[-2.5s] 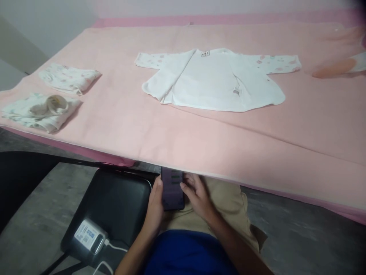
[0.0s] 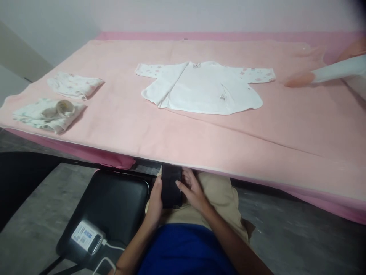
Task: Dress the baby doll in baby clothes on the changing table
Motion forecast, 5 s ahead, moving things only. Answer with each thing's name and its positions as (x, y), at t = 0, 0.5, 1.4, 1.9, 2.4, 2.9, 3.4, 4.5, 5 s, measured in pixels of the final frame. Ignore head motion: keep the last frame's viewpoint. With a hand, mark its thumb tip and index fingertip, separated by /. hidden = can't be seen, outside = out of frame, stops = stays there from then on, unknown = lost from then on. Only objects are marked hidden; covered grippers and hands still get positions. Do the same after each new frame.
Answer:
left hand: (160, 178)/(166, 170) (160, 178)/(165, 169) (162, 181)/(168, 173) (166, 184)/(166, 172) unknown
right hand: (177, 181)/(178, 168) (180, 181)/(177, 171) (180, 192)/(177, 174) (180, 192)/(177, 175) (178, 196)/(177, 174) (180, 193)/(178, 175) (180, 193)/(177, 175) (179, 193)/(179, 174) (177, 192)/(180, 174)

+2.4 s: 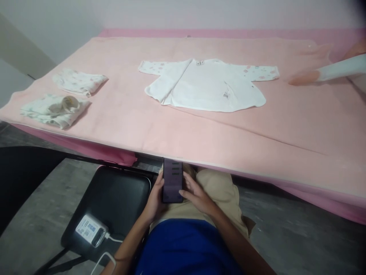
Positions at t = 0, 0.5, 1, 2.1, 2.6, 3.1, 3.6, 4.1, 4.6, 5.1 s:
right hand: (180, 191)/(179, 171) (182, 188)/(180, 172) (181, 189)/(179, 171) (180, 188)/(180, 170) (178, 187)/(182, 171) (183, 181)/(183, 171) (182, 196)/(182, 169) (182, 196)/(181, 170) (183, 192)/(181, 170) (183, 189)/(182, 170)

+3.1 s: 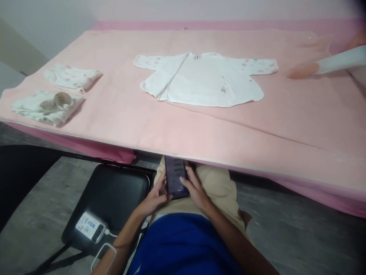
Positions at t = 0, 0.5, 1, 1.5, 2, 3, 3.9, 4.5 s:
right hand: (180, 178)/(180, 167) (179, 192)/(179, 166) (179, 193)/(178, 166) (180, 188)/(178, 167) (181, 186)/(180, 167) (182, 183)/(178, 167) stops

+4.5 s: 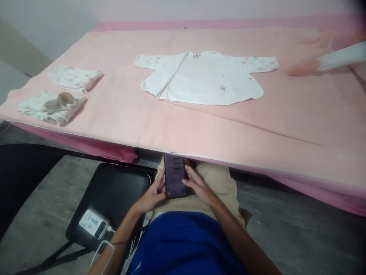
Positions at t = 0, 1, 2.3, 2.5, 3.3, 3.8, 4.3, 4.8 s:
dark smartphone: (175, 176) (177, 175) (176, 177) (176, 176) (175, 176) (164, 176) stops
left hand: (171, 192)/(166, 164) (174, 193)/(168, 164) (168, 192)/(171, 165) (168, 192)/(171, 165) (167, 191)/(170, 165) (162, 179)/(163, 166) stops
right hand: (182, 180)/(179, 165) (176, 183)/(181, 162) (183, 180)/(179, 166) (184, 178)/(181, 166) (179, 182)/(178, 167) (184, 179)/(180, 167) (187, 177)/(182, 168) (190, 170)/(175, 168)

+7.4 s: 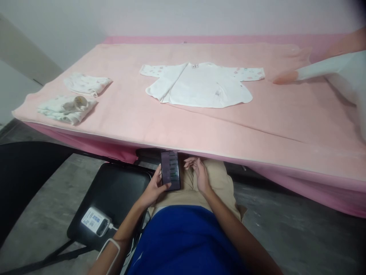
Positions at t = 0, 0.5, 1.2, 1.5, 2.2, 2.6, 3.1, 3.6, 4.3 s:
dark smartphone: (170, 170) (171, 171) (154, 170) (154, 169) (158, 169) (160, 168) stops
left hand: (171, 181)/(167, 161) (171, 180)/(168, 162) (143, 166)/(151, 160) (144, 166)/(152, 159) (157, 172)/(155, 160) (160, 174)/(155, 160) (166, 181)/(157, 160) stops
right hand: (199, 158)/(186, 161) (191, 158)/(186, 157) (144, 152)/(147, 152) (145, 151)/(148, 149) (164, 161)/(164, 159) (162, 173)/(162, 158) (166, 165)/(163, 158) stops

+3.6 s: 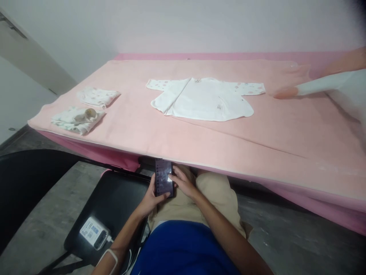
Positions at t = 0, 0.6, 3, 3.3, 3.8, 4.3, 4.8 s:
dark smartphone: (164, 179) (165, 178) (135, 188) (127, 195) (130, 197) stops
left hand: (169, 193)/(161, 170) (170, 193)/(162, 170) (128, 181)/(132, 181) (117, 188)/(122, 193) (121, 188)/(122, 195) (110, 193)/(121, 191) (126, 193)/(118, 193)
right hand: (168, 176)/(166, 169) (169, 176)/(167, 169) (175, 170)/(173, 170) (176, 172)/(174, 172) (175, 173)/(174, 174) stops

